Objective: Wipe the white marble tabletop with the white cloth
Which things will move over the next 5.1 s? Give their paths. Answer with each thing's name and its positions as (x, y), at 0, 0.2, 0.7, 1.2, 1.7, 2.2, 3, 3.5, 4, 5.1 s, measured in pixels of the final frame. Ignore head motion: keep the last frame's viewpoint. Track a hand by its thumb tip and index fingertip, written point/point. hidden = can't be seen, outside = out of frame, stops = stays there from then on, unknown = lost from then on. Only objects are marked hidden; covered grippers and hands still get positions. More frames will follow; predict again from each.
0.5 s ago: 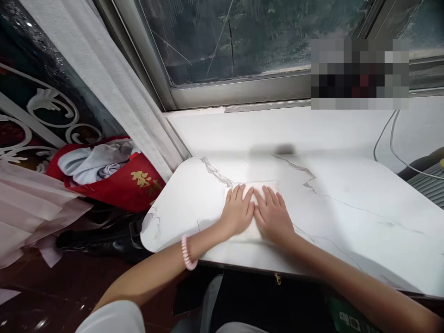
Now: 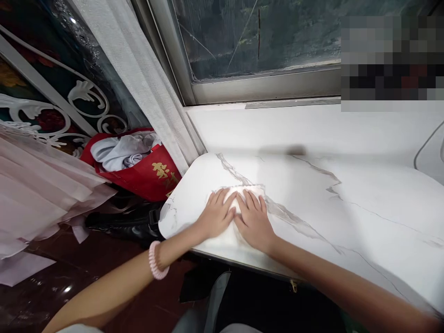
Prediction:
folded white cloth: (234, 217) (230, 184) (223, 164) (207, 176) (208, 222) (242, 198) (268, 175) (293, 247) (312, 188) (398, 262)
left hand: (233, 207)/(236, 193) (228, 177)/(231, 169) (222, 157)/(226, 151) (206, 170)/(208, 163) (207, 215)/(208, 199) (242, 191)/(242, 180) (268, 168)/(265, 159) (301, 238)/(292, 212) (315, 179)/(311, 169) (408, 250)/(382, 219)
right hand: (238, 211)/(236, 194) (231, 179)/(232, 169) (223, 158)/(226, 152) (207, 171)/(210, 162) (209, 218)/(209, 199) (245, 194)/(243, 180) (272, 170)/(268, 161) (302, 241)/(294, 213) (318, 180)/(314, 168) (406, 252)/(390, 219)

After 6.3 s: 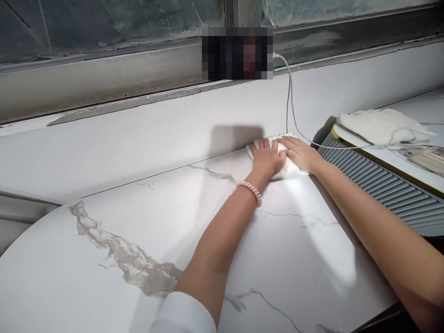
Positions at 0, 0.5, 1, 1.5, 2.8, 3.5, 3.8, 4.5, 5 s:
folded white cloth: (282, 158) (328, 212) (328, 277) (256, 182) outside (203, 189) (196, 185) outside (137, 250)
left hand: (282, 150)/(276, 142) (334, 206)/(316, 182) (329, 273)/(310, 229) (257, 175)/(251, 162) (262, 322)/(248, 263) (195, 182)/(196, 170) (189, 178)/(190, 166) outside/(156, 302) (125, 241)/(130, 220)
right hand: (286, 149)/(278, 140) (338, 203)/(319, 182) (332, 262)/(312, 226) (260, 173)/(253, 162) (266, 317)/(244, 276) (203, 180)/(198, 169) (196, 176)/(193, 164) outside/(157, 296) (135, 241)/(133, 220)

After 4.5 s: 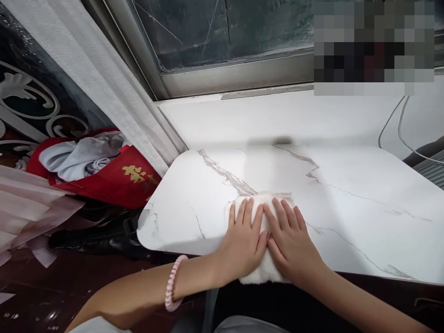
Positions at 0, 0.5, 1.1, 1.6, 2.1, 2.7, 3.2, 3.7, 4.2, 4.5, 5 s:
folded white cloth: (264, 238) (238, 184) (230, 158) (206, 195) (175, 221) (198, 165) (208, 163) (239, 207) (261, 197) (267, 163) (273, 161)
left hand: (265, 230)/(263, 206) (234, 175)/(235, 165) (228, 150)/(230, 145) (202, 187)/(204, 177) (169, 210)/(173, 196) (195, 157)/(197, 151) (205, 155)/(207, 149) (238, 199)/(235, 184) (259, 186)/(256, 174) (265, 155)/(265, 149) (272, 153)/(270, 146)
right hand: (270, 230)/(262, 204) (241, 176)/(237, 165) (232, 152)/(232, 146) (207, 190)/(207, 176) (171, 217)/(174, 197) (199, 160)/(197, 152) (209, 158)/(208, 150) (243, 204)/(238, 187) (265, 187)/(258, 176) (271, 154)/(266, 149) (278, 152)/(273, 146)

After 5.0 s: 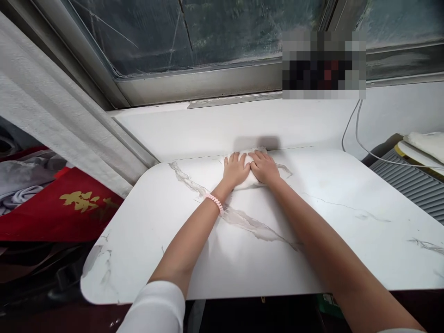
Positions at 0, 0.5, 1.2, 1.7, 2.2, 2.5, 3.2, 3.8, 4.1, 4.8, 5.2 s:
folded white cloth: (250, 170) (282, 224) (295, 180) (290, 164) (310, 198) (368, 251) (346, 183) (347, 173) (368, 202) (324, 220) (299, 174)
left hand: (247, 163)/(246, 154) (286, 215)/(277, 195) (297, 171)/(293, 161) (291, 154)/(287, 148) (316, 188)/(305, 174) (376, 244)/(353, 214) (347, 173)/(339, 164) (349, 164)/(341, 155) (369, 192)/(359, 177) (331, 211)/(324, 192) (301, 165)/(299, 156)
right hand: (253, 161)/(249, 154) (290, 216)/(281, 197) (300, 172)/(292, 163) (296, 155)/(288, 148) (320, 189)/(308, 176) (375, 241)/(353, 216) (351, 171)/(339, 164) (352, 163)/(342, 155) (374, 192)/(360, 179) (335, 210)/(326, 194) (305, 165)/(298, 157)

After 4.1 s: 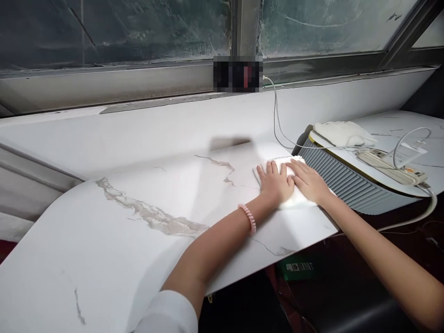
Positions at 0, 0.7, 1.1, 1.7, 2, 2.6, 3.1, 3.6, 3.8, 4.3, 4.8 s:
folded white cloth: (290, 183) (258, 207) (241, 169) (235, 167) (235, 201) (211, 232) (197, 171) (196, 181) (193, 213) (168, 271) (147, 186)
left hand: (288, 175)/(282, 164) (260, 198)/(257, 182) (239, 160)/(240, 153) (233, 160)/(232, 152) (233, 192)/(231, 178) (206, 218)/(207, 199) (190, 159)/(194, 154) (189, 172)/(190, 164) (186, 201)/(187, 188) (161, 253)/(165, 226) (134, 172)/(146, 168)
right hand: (292, 175)/(285, 165) (264, 196)/(259, 183) (244, 160)/(239, 154) (238, 158)/(233, 152) (237, 193)/(234, 178) (210, 220)/(210, 198) (196, 161)/(195, 155) (196, 173)/(194, 164) (193, 201)/(191, 187) (168, 255)/(164, 230) (145, 179)/(145, 171)

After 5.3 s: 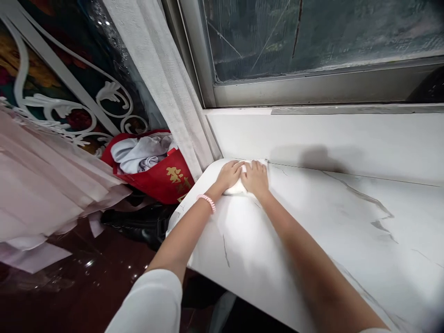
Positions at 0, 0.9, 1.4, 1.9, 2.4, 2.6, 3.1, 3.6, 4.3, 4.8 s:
folded white cloth: (243, 179) (209, 217) (238, 174) (245, 179) (267, 252) (281, 272) (304, 191) (307, 186) outside (375, 215)
left hand: (241, 167)/(245, 163) (207, 203)/(211, 193) (237, 159)/(241, 161) (244, 165)/(246, 164) (271, 237)/(264, 214) (293, 261)/(280, 231) (308, 174)/(307, 174) (313, 174)/(310, 171) (405, 322)/(399, 279) (374, 201)/(375, 190)
right hand: (246, 171)/(247, 165) (212, 209)/(212, 194) (241, 167)/(240, 160) (246, 173)/(246, 165) (270, 243)/(267, 218) (287, 264)/(282, 233) (308, 178)/(304, 174) (313, 177)/(308, 172) (409, 331)/(395, 275) (385, 208)/(377, 192)

